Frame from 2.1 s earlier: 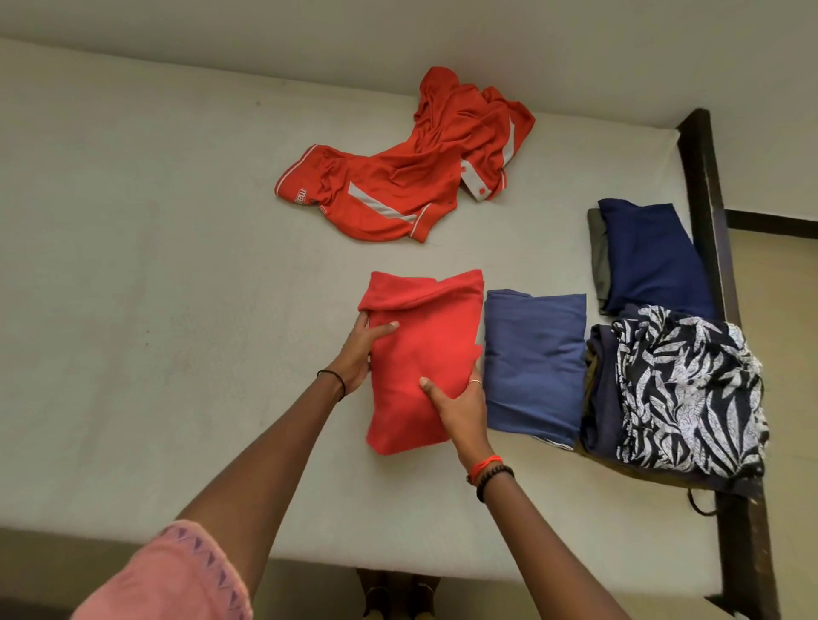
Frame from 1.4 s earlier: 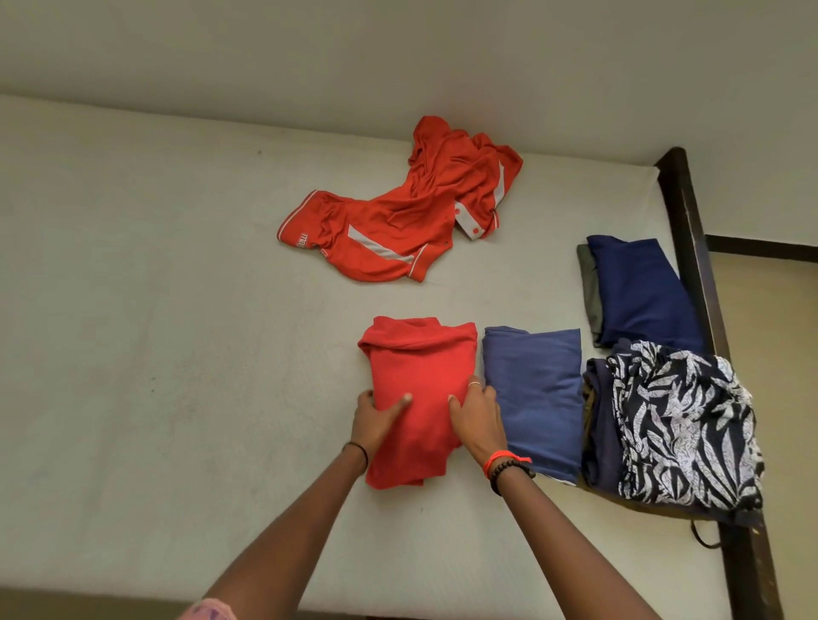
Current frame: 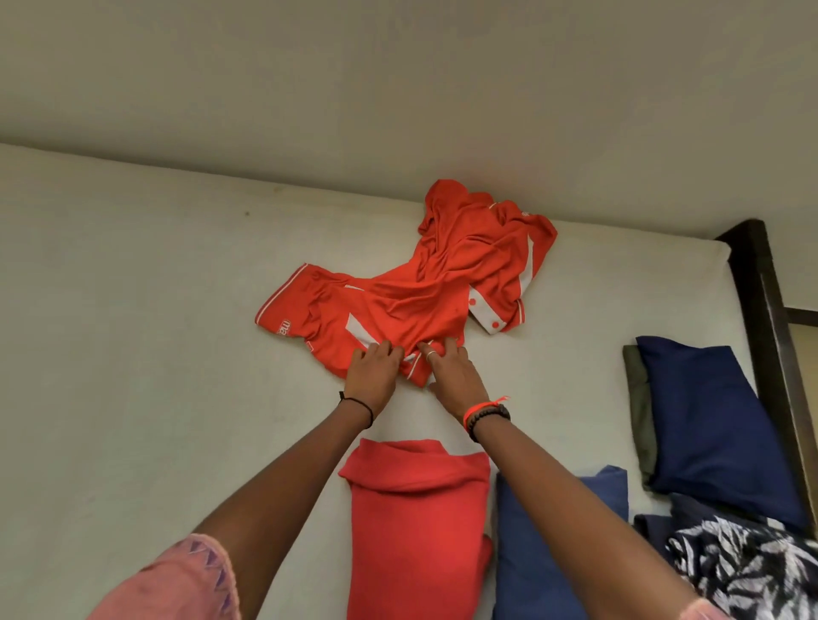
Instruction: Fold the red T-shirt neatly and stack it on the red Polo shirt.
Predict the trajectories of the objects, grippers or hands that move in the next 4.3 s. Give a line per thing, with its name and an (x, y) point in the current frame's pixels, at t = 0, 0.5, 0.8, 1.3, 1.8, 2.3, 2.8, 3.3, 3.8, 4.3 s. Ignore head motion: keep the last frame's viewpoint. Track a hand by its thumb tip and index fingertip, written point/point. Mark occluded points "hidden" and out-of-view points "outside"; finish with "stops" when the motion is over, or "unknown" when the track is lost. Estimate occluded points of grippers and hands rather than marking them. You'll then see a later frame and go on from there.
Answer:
red polo shirt with white trim: (415, 288) (454, 273) (479, 284) hidden hidden hidden hidden hidden hidden hidden
left hand: (388, 377)/(395, 366) (417, 315)/(418, 320) (416, 185)/(441, 180) unknown
right hand: (441, 376)/(421, 342) (442, 348)/(445, 334) (466, 278)/(474, 276) unknown

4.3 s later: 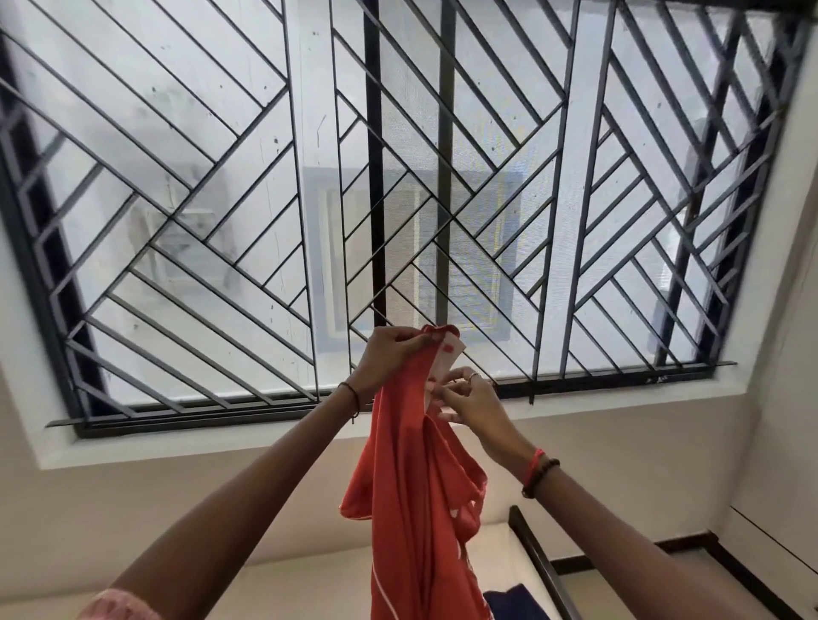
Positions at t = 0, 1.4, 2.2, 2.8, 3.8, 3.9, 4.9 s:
red polo shirt with white trim: (415, 492) (433, 569) (435, 569) (468, 548) (435, 543) (433, 543) (450, 542)
left hand: (436, 337)/(434, 348) (435, 418)/(433, 428) (434, 418)/(430, 427) (440, 418)/(442, 426) (442, 424)/(449, 421) (441, 421)/(445, 417) (442, 414)/(448, 413)
right hand: (430, 386)/(440, 385) (434, 414)/(428, 413) (455, 455)/(454, 453) (469, 423)/(459, 417) (443, 405)/(437, 402) (443, 404)/(437, 400) (449, 413)/(448, 408)

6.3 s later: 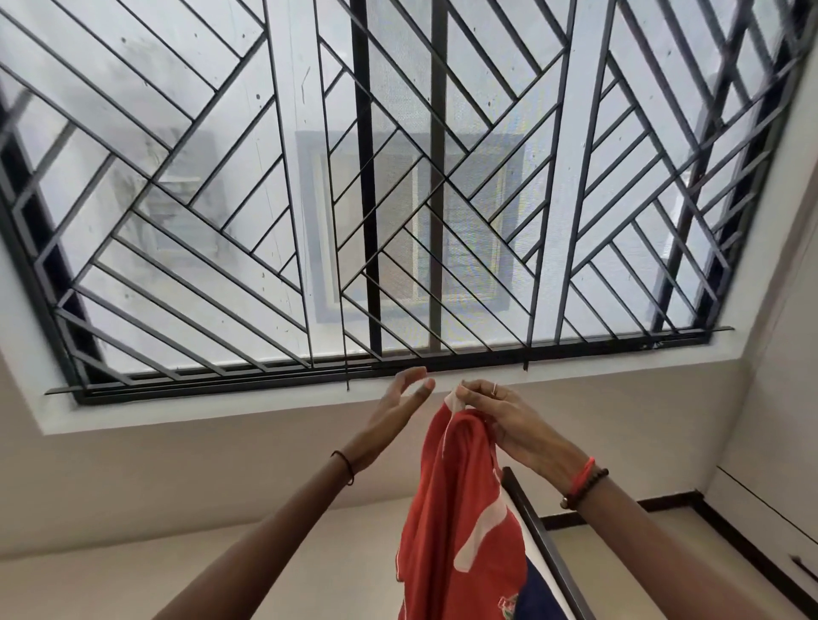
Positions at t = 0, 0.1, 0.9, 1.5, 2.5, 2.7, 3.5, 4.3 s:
red polo shirt with white trim: (460, 518) (465, 519) (455, 516) (456, 505) (456, 488) (453, 488) (454, 489) (448, 495)
left hand: (434, 384)/(434, 378) (439, 381)/(447, 385) (458, 424)/(449, 428) (426, 387)/(459, 383) (448, 364)/(452, 369) (456, 358)/(455, 364) (454, 364)/(450, 371) (446, 368)/(451, 375)
right hand: (456, 392)/(452, 392) (457, 394)/(452, 395) (476, 432)/(476, 429) (471, 397)/(465, 393) (467, 365)/(454, 349) (462, 353)/(454, 346) (460, 361)/(445, 354) (455, 369)/(442, 364)

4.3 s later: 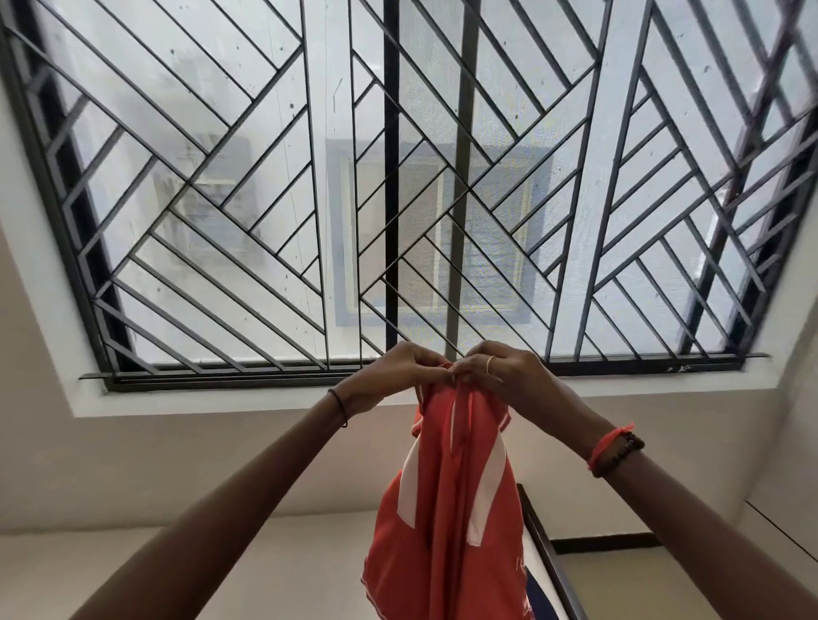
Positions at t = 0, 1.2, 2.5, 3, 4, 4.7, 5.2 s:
red polo shirt with white trim: (450, 505) (444, 514) (429, 523) (421, 514) (382, 483) (388, 480) (392, 484)
left hand: (455, 376)/(461, 383) (448, 392)/(449, 384) (431, 381)/(434, 382) (411, 380)/(409, 401) (423, 356)/(421, 343) (409, 355)/(399, 353) (379, 371)/(369, 372)
right hand: (465, 378)/(452, 373) (466, 396)/(459, 389) (462, 414)/(447, 406) (438, 378)/(430, 373) (440, 368)/(464, 351) (443, 446)/(439, 431) (475, 407)/(475, 384)

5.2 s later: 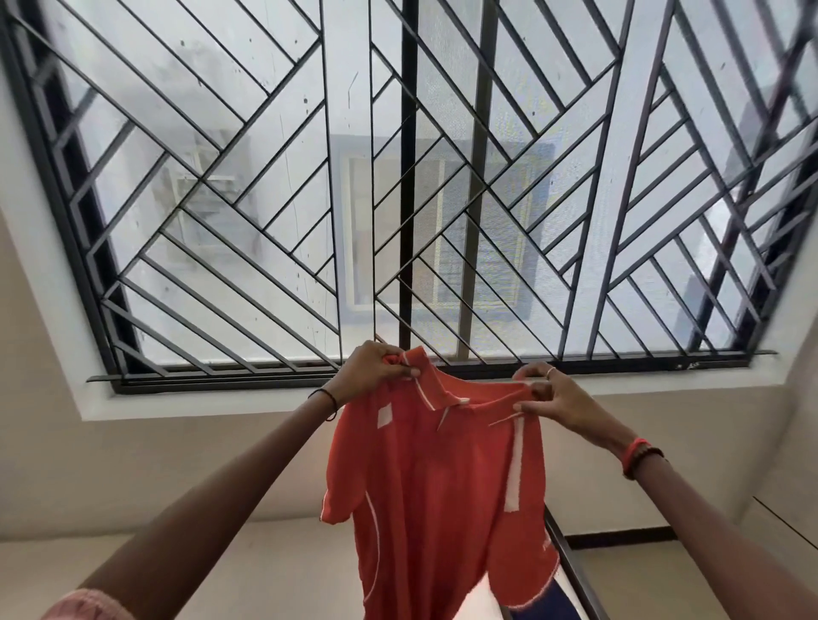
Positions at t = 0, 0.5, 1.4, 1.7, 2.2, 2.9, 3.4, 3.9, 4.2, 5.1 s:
red polo shirt with white trim: (437, 492) (451, 473) (439, 498) (448, 500) (463, 510) (457, 517) (449, 456) (440, 445) (449, 449) (428, 430)
left hand: (419, 376)/(411, 377) (402, 345)/(399, 342) (450, 363)/(441, 352) (444, 352)/(448, 346) (461, 366)/(469, 360) (479, 368)/(469, 368) (464, 285)/(447, 286) (456, 269)/(443, 272) (455, 259)/(453, 262) (411, 250)/(411, 251)
right hand: (517, 412)/(516, 388) (519, 360)/(515, 343) (452, 342)/(463, 345) (448, 344)/(464, 344) (468, 356)/(472, 357) (484, 351)/(482, 345) (510, 436)/(506, 410) (549, 455)/(537, 450) (560, 479)/(544, 461) (512, 457)/(500, 459)

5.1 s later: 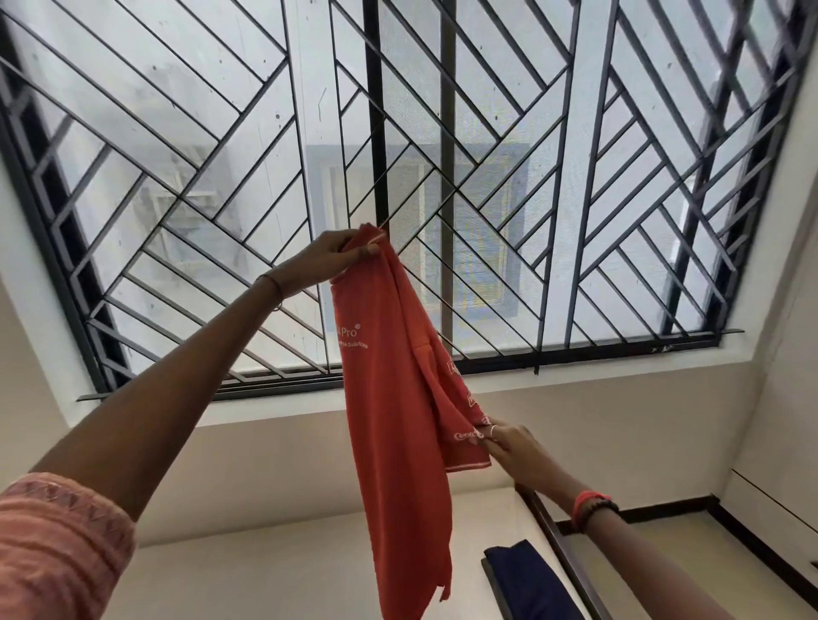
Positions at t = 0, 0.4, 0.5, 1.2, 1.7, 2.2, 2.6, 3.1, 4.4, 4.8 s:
red polo shirt with white trim: (399, 415) (381, 455) (384, 465) (354, 502) (317, 490) (340, 483) (379, 393) (379, 525) (366, 558) (367, 553)
left hand: (373, 252)/(375, 253) (328, 324)/(327, 322) (317, 336)/(320, 330) (292, 374)/(297, 371) (278, 378)/(284, 386) (310, 363)/(315, 362) (336, 346)/(339, 345) (319, 548)/(332, 542) (311, 601)/(316, 595) (321, 566)/(331, 575)
right hand: (478, 436)/(469, 439) (513, 398)/(501, 391) (507, 389)/(497, 378) (487, 431)/(473, 428) (468, 443)/(457, 444) (446, 423)/(433, 417) (463, 389)/(460, 379) (469, 547)/(464, 534) outside/(341, 601) outside

